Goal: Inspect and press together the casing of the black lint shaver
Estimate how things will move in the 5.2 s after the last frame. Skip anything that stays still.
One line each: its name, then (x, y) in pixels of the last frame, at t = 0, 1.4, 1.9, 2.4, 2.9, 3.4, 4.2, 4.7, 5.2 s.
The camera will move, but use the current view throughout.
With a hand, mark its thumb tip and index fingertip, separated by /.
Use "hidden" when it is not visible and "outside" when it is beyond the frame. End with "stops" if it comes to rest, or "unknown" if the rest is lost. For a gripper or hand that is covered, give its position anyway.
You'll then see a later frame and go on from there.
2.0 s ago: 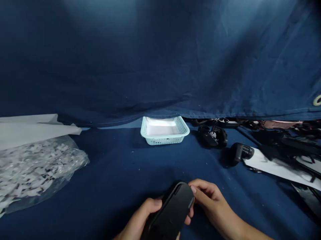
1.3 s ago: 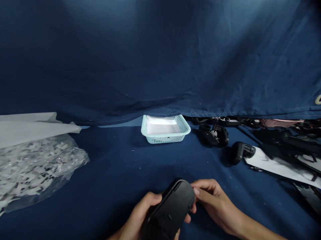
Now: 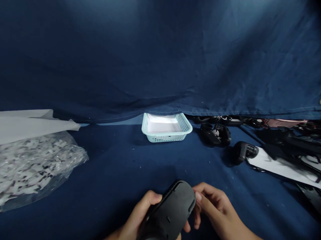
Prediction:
black lint shaver with silver mesh head: (169, 214) (167, 216) (168, 220) (174, 235) (173, 234) outside (167, 226) (164, 213) (169, 210)
left hand: (158, 191)/(187, 231) (157, 189)/(184, 234) (159, 192)/(185, 233) (166, 210)/(177, 229) (164, 205)/(174, 231) (169, 216)/(173, 239) (164, 196)/(178, 229) (160, 184)/(185, 225) (164, 184)/(187, 203)
right hand: (195, 192)/(189, 203) (194, 196)/(192, 206) (197, 208)/(201, 211) outside/(208, 229) outside/(209, 232) outside (204, 219)/(203, 217) (193, 180)/(194, 191) (194, 183)/(199, 197)

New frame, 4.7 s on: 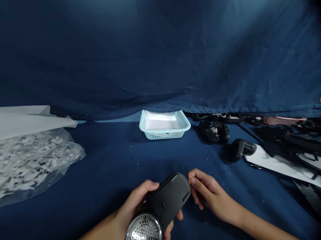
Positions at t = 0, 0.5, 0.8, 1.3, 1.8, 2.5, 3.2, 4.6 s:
black lint shaver with silver mesh head: (160, 209) (165, 206) (166, 208) (165, 208) (166, 206) (168, 209) (174, 212) (165, 205)
left hand: (156, 180)/(180, 220) (160, 180)/(183, 200) (163, 184)/(184, 202) (161, 181)/(184, 202) (161, 179)/(184, 201) (165, 184)/(179, 190) (173, 200)/(180, 183) (160, 177)/(182, 195)
right hand: (189, 176)/(190, 188) (190, 179)/(195, 194) (190, 180)/(192, 193) (186, 188)/(189, 193) (187, 186)/(188, 193) (188, 187)/(189, 190) (190, 181)/(192, 192) (196, 177)/(197, 187)

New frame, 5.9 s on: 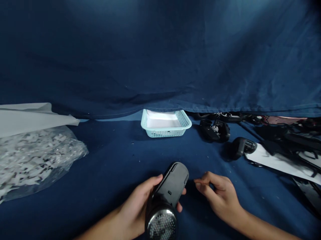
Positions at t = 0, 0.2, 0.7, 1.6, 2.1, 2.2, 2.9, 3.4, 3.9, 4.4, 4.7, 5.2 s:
black lint shaver with silver mesh head: (166, 200) (166, 201) (166, 203) (169, 206) (169, 205) (169, 206) (170, 208) (168, 204) (173, 184) (173, 190) (174, 185) (175, 186)
left hand: (162, 174)/(183, 192) (161, 174)/(184, 195) (163, 176)/(185, 200) (169, 181)/(186, 193) (167, 179)/(188, 204) (168, 179)/(188, 203) (172, 184)/(187, 190) (164, 173)/(185, 181) (153, 171)/(169, 176) (174, 196)/(167, 171) (178, 205)/(152, 156) (176, 216)/(159, 160)
right hand: (198, 182)/(204, 194) (197, 180)/(203, 193) (196, 178)/(189, 172) (195, 190)/(186, 181) (197, 190)/(186, 180) (197, 191)/(186, 180) (202, 197)/(192, 185) (190, 191)/(182, 171) (189, 207)/(184, 179) (189, 197)/(187, 188) (186, 202)/(181, 172) (186, 206)/(182, 166)

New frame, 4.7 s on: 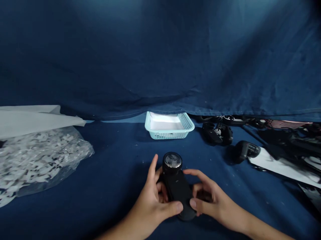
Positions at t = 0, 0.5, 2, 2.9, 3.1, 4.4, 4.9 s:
black lint shaver with silver mesh head: (178, 186) (179, 187) (179, 189) (179, 189) (178, 187) (180, 179) (180, 179)
left hand: (183, 205)/(156, 157) (180, 216)/(163, 161) (177, 206)/(163, 160) (177, 222)/(164, 161) (175, 213)/(163, 160) unknown
right hand: (189, 203)/(185, 174) (189, 207)/(185, 168) (194, 219)/(188, 168) (194, 212)/(188, 169) (193, 215)/(187, 168) (196, 175)/(198, 181) (194, 174)/(197, 181)

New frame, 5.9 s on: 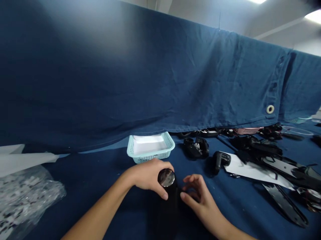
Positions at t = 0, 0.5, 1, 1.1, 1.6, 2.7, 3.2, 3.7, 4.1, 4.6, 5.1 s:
black lint shaver with silver mesh head: (168, 199) (184, 179) (184, 183) (184, 184) (184, 187) (185, 186) (190, 203) (194, 209) (192, 204) (191, 198) (192, 197)
left hand: (167, 202)/(174, 176) (181, 173)/(177, 153) (181, 178)/(177, 156) (181, 179)/(177, 156) unknown
right hand: (183, 193)/(186, 183) (191, 174)/(183, 172) (191, 186)/(185, 170) (191, 188)/(185, 169) (191, 188)/(186, 169) (191, 178)/(182, 168) outside (267, 230)/(259, 236) (196, 188)/(188, 177) (200, 191)/(194, 177) (199, 189)/(192, 178)

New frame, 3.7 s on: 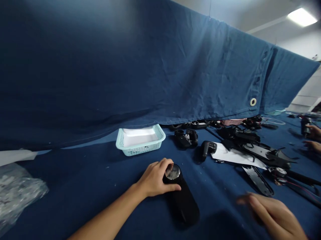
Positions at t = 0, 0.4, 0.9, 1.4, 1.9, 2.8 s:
black lint shaver with silver mesh head: (181, 193) (180, 189) (179, 184) (180, 183) (179, 178) (179, 177)
left hand: (182, 190)/(174, 167) (180, 186)/(173, 161) (177, 178)/(176, 156) (178, 178)/(176, 157) (175, 172)/(173, 155) (174, 170)/(172, 156)
right hand: (242, 203)/(235, 209) (184, 174)/(177, 166) (187, 177)/(182, 165) (187, 175)/(181, 166) (184, 168)/(184, 169) (185, 168)/(184, 168)

